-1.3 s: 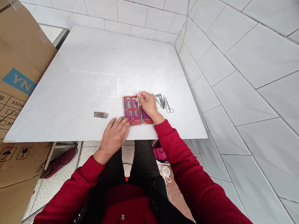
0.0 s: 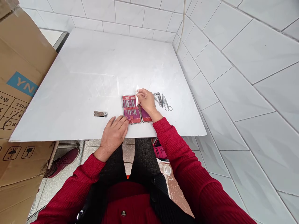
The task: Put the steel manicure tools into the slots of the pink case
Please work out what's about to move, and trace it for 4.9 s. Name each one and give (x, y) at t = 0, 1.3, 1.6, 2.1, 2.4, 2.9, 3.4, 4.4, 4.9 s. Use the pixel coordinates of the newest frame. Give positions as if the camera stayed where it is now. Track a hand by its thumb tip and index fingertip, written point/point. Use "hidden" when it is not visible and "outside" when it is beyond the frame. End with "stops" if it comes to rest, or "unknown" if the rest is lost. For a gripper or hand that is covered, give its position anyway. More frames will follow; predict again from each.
flat steel nail file: (137, 97) hidden (135, 98) (135, 100) (134, 100) (135, 103) (135, 102) (136, 106) (136, 105)
left hand: (126, 126)/(130, 122) (126, 127)/(131, 122) (126, 126)/(130, 122) (125, 126)/(131, 121) (125, 126)/(130, 121) (127, 123)/(129, 119) (131, 124)/(128, 110) (131, 124)/(128, 111) (131, 134)/(129, 120)

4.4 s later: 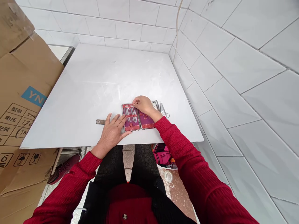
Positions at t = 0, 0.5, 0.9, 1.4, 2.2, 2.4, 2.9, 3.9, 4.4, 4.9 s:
steel nail clipper: (101, 121) (101, 121) (100, 122) (102, 123) (112, 118) (129, 121) (133, 128) (132, 128) hidden hidden
left hand: (131, 131)/(128, 118) (131, 140)/(129, 127) (131, 141)/(128, 132) (131, 140)/(128, 130) (130, 140)/(130, 127) (130, 139)/(129, 127) (129, 137)/(129, 127) (129, 138)/(128, 127) (129, 138)/(129, 130) (129, 138)/(129, 130)
right hand: (136, 104)/(133, 105) (111, 118)/(110, 121) (103, 121)/(105, 122) (105, 126)/(105, 125) (114, 120)/(115, 117) (133, 121)/(133, 119) (138, 129)/(137, 126) (125, 122)/(124, 124) (107, 121)/(107, 121) (103, 121)/(105, 121)

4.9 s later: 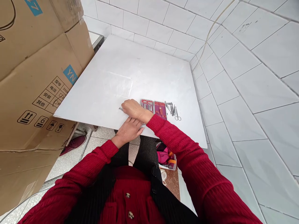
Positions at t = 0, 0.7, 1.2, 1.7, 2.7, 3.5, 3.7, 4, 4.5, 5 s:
steel nail clipper: (122, 110) (126, 114) (126, 117) (124, 118) (132, 113) (139, 116) (140, 115) (142, 115) (151, 115) (150, 116)
left hand: (144, 128)/(144, 122) (143, 129)/(144, 121) (143, 128)/(145, 120) (142, 129)/(144, 120) (127, 114)/(128, 114) (131, 115)/(134, 116) (133, 116)/(136, 117) (139, 117)/(143, 115) (141, 122)/(144, 121) (140, 125)/(144, 122)
right hand: (124, 108)/(125, 109) (126, 114)/(123, 112) (128, 116)/(127, 118) (128, 115)/(129, 117) (131, 115)/(130, 114) (137, 119)/(137, 119) (139, 120)/(139, 120) (143, 116)/(143, 117) (155, 118)/(154, 116) (152, 119)/(151, 118)

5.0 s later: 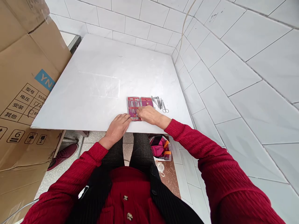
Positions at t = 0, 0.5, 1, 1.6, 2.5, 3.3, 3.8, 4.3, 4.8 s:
left hand: (129, 123)/(133, 120) (129, 122)/(132, 116) (131, 121)/(133, 115) (132, 120)/(132, 114) (131, 120)/(131, 113) (136, 98)/(135, 97) (139, 99)/(140, 99) (144, 108)/(145, 108) (146, 109)/(145, 110)
right hand: (140, 116)/(139, 115) (135, 115)/(134, 117) (133, 117)/(131, 115) (132, 117)/(131, 113) (137, 116)/(135, 112) (164, 105)/(161, 102) (162, 101)/(161, 104) stops

